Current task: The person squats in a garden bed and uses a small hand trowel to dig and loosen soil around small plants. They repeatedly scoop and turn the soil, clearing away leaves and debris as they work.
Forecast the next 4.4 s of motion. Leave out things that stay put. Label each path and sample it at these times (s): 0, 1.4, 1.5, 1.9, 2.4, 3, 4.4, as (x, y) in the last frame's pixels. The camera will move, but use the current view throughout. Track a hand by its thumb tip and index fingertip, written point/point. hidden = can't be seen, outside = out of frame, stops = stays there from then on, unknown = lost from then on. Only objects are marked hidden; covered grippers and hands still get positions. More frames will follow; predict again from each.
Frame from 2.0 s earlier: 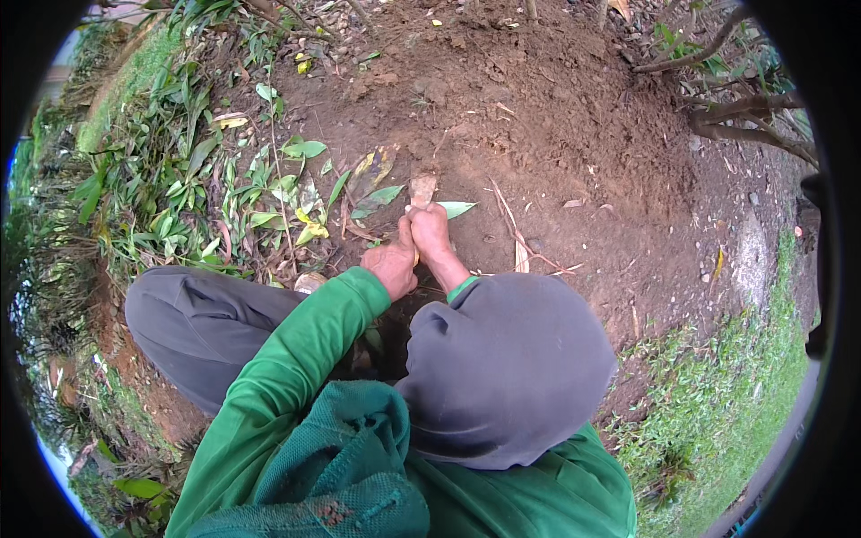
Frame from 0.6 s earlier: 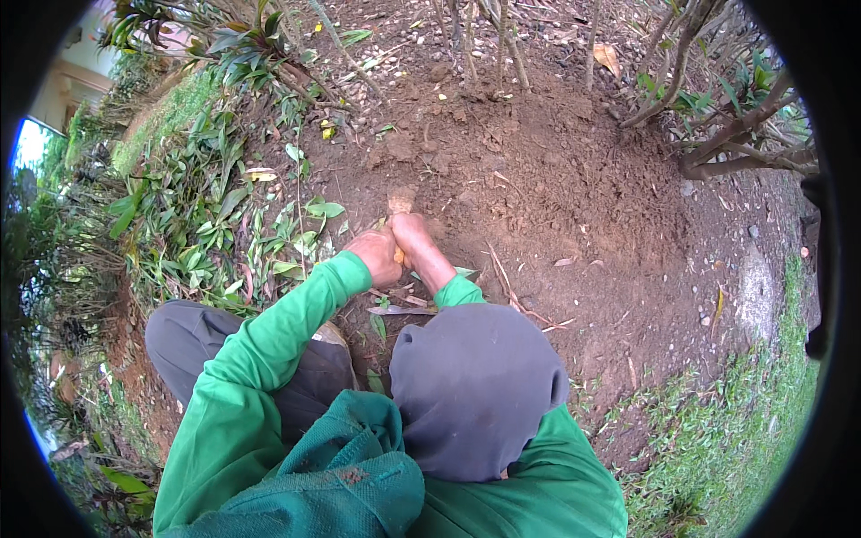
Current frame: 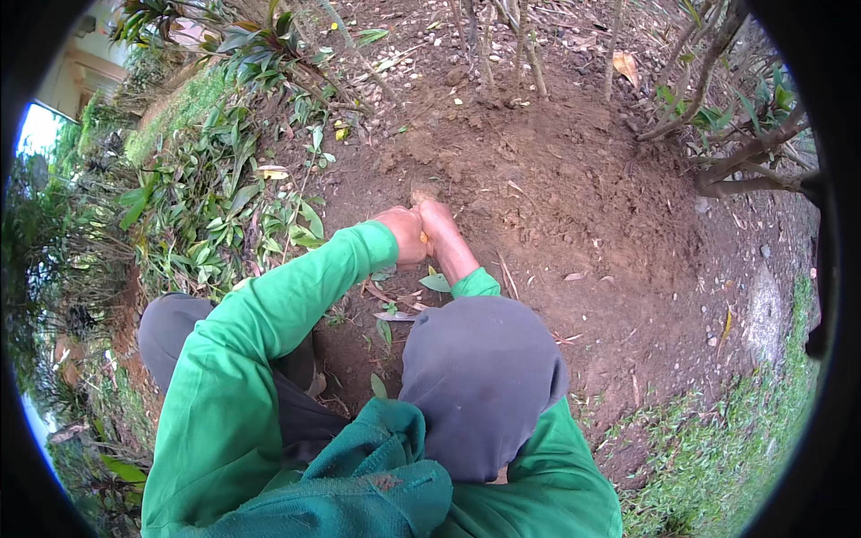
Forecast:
hand trowel with wooden handle: (422, 210) hidden hidden hidden (406, 233) (362, 253) (369, 245)
left hand: (413, 253)/(404, 247) (414, 200)/(438, 200) (395, 202)/(420, 198) (362, 202)/(382, 191) (382, 225)/(390, 217) (331, 300)/(346, 260) (323, 277)/(343, 254)
right hand: (414, 209)/(406, 210) (481, 399)/(478, 399) (479, 401)/(476, 402) (514, 369)/(513, 377) (466, 178)/(466, 181) (366, 263)/(355, 262) (366, 250)/(360, 252)

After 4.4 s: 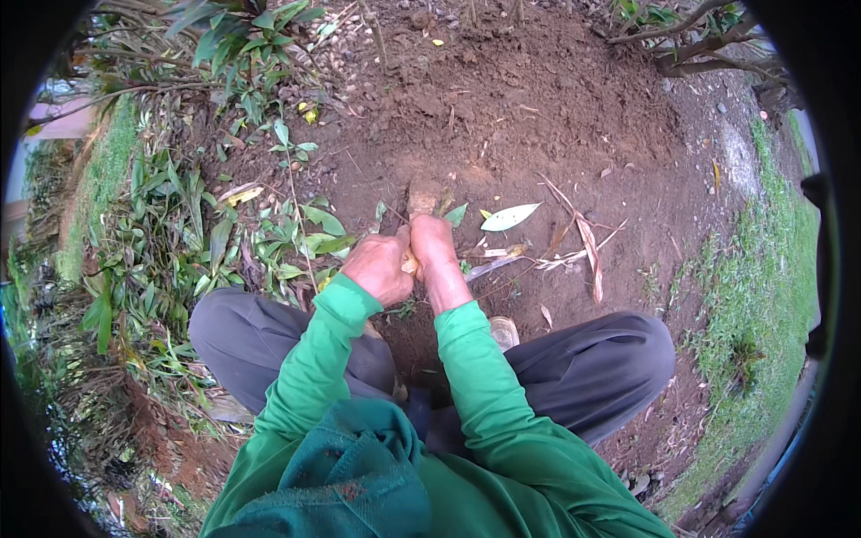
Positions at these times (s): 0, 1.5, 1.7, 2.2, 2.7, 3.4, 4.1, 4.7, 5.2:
hand trowel with wooden handle: (421, 215) (391, 144) (386, 190) (389, 242) (398, 227) (392, 204) (416, 233) (416, 225) (414, 213)
left hand: (399, 271)/(404, 236) (393, 193)/(385, 172) (389, 240)/(376, 218) (388, 298)/(376, 258) (409, 287)/(391, 258) (396, 247)/(378, 222) (398, 296)/(399, 275) (407, 281)/(401, 247) (426, 266)/(409, 247)
right hand: (412, 223)/(403, 229) (389, 146)/(390, 155) (385, 196)/(385, 201) (383, 242)/(383, 257) (394, 233)/(396, 243) (385, 210)/(385, 213) (406, 223)/(406, 225) (408, 234)/(411, 239) (407, 226)/(410, 227)

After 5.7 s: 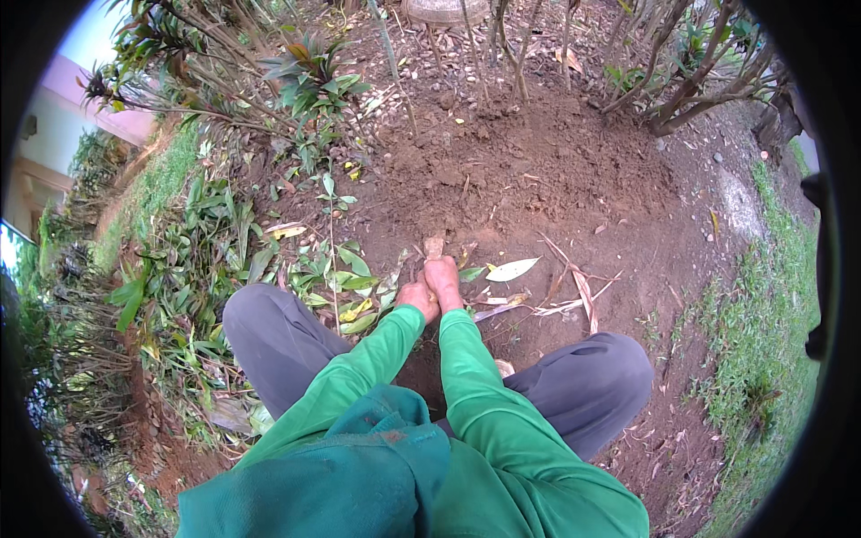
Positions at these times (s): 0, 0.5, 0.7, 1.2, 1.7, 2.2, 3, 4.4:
hand trowel with wooden handle: (432, 257) (429, 246) (448, 277) (454, 273) (444, 248) (464, 272) (466, 261) (409, 262)
left hand: (437, 297)/(421, 276) (417, 296)/(417, 276) (425, 334)/(429, 317) (445, 316)/(439, 294) (442, 280)/(433, 262) (445, 328)/(445, 314) (463, 301)/(449, 280) (395, 302)/(388, 279)
right hand: (427, 265)/(429, 268) (422, 246)/(426, 249) (440, 281)/(442, 284) (449, 279)/(450, 283) (436, 251)/(435, 252) (453, 277)/(457, 280) (457, 271)/(461, 273) (401, 264)/(402, 272)

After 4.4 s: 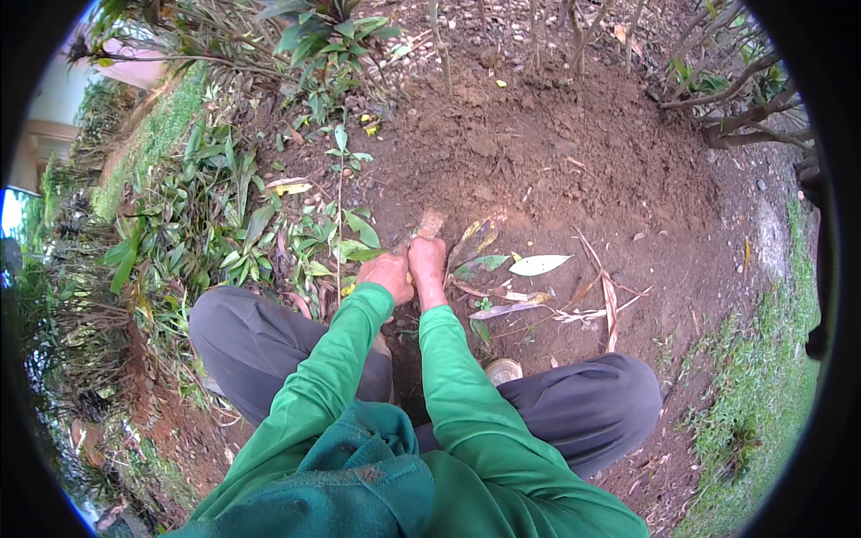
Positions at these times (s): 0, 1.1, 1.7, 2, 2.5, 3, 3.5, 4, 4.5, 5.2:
hand trowel with wooden handle: (425, 237) (421, 207) (406, 236) (444, 205) (489, 211) (462, 212) (460, 219) (436, 219) (386, 167) (386, 152)
bunch of wilted leaves: (474, 250) (474, 250) (474, 250) (476, 257) (478, 267) hidden hidden hidden hidden hidden
left hand: (404, 282)/(399, 253) (425, 253)/(406, 236) (375, 224)/(376, 174) (331, 211)/(338, 188) (480, 305)/(481, 277) (313, 232)/(337, 211) (198, 311)/(215, 292) (286, 330)/(286, 312) (379, 322)/(381, 307) (378, 321)/(379, 306)
right hand: (416, 237)/(416, 244) (415, 203)/(416, 209) (416, 207)/(412, 209) (445, 184)/(441, 182) (492, 184)/(489, 185) (457, 192)/(459, 195) (454, 202)/(455, 203) (429, 213)/(439, 210) (373, 162)/(383, 153) (378, 170)/(387, 161)

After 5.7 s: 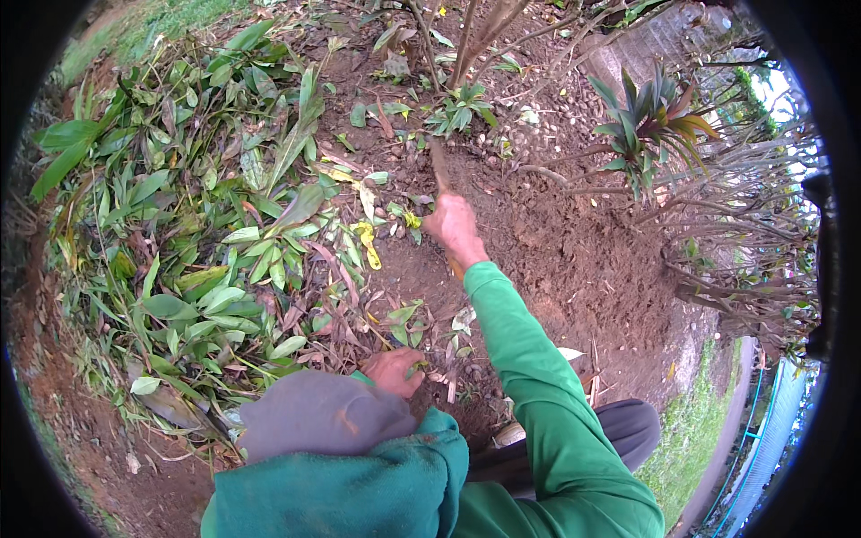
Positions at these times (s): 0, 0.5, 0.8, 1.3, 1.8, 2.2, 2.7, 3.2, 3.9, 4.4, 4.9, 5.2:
hand trowel with wooden handle: (445, 204) (457, 258) (372, 280) (336, 234) (393, 162) (402, 183) (408, 148) (321, 203) (387, 169) (361, 226) (437, 287) (456, 257)
left hand: (419, 374)/(421, 356) (419, 376)/(423, 359) (421, 381)/(418, 369) (422, 382)/(423, 367) (423, 382)/(423, 367) (422, 382)/(424, 367) (424, 381)/(423, 368) (425, 379)/(424, 366) (426, 377)/(425, 365) (423, 378)/(421, 363) (391, 338)/(397, 330) (433, 254)/(433, 222)
right hand: (435, 217)/(440, 209) (441, 270)/(452, 251) (389, 305)/(385, 281) (343, 247)/(341, 237) (382, 179)/(386, 169) (398, 191)/(396, 187) (402, 150)/(405, 146) (317, 198)/(315, 192) (389, 175)/(383, 169) (367, 240)/(369, 233) (434, 281)/(434, 282) (461, 240)/(457, 241)

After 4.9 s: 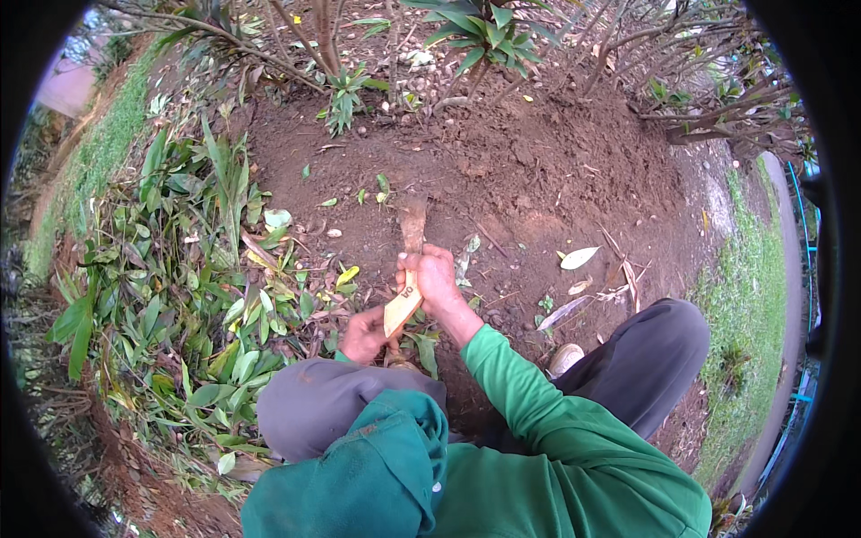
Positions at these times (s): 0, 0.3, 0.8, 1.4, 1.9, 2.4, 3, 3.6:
hand trowel with wooden handle: (410, 262) (411, 227) (416, 220) (422, 212) (420, 220) (422, 224) (426, 224) (444, 249)
left hand: (397, 325)/(400, 316) (370, 243)/(363, 213) (421, 240)/(420, 183) (436, 264)/(426, 208) (423, 279)/(423, 224) (433, 278)/(438, 229) (437, 277)/(437, 229) (445, 309)/(449, 262)
right hand: (404, 258)/(405, 259) (407, 210)/(404, 212) (411, 194)/(409, 201) (417, 210)/(413, 213) (412, 218)/(408, 222) (416, 214)/(407, 223) (424, 221)/(417, 229) (444, 250)/(435, 256)

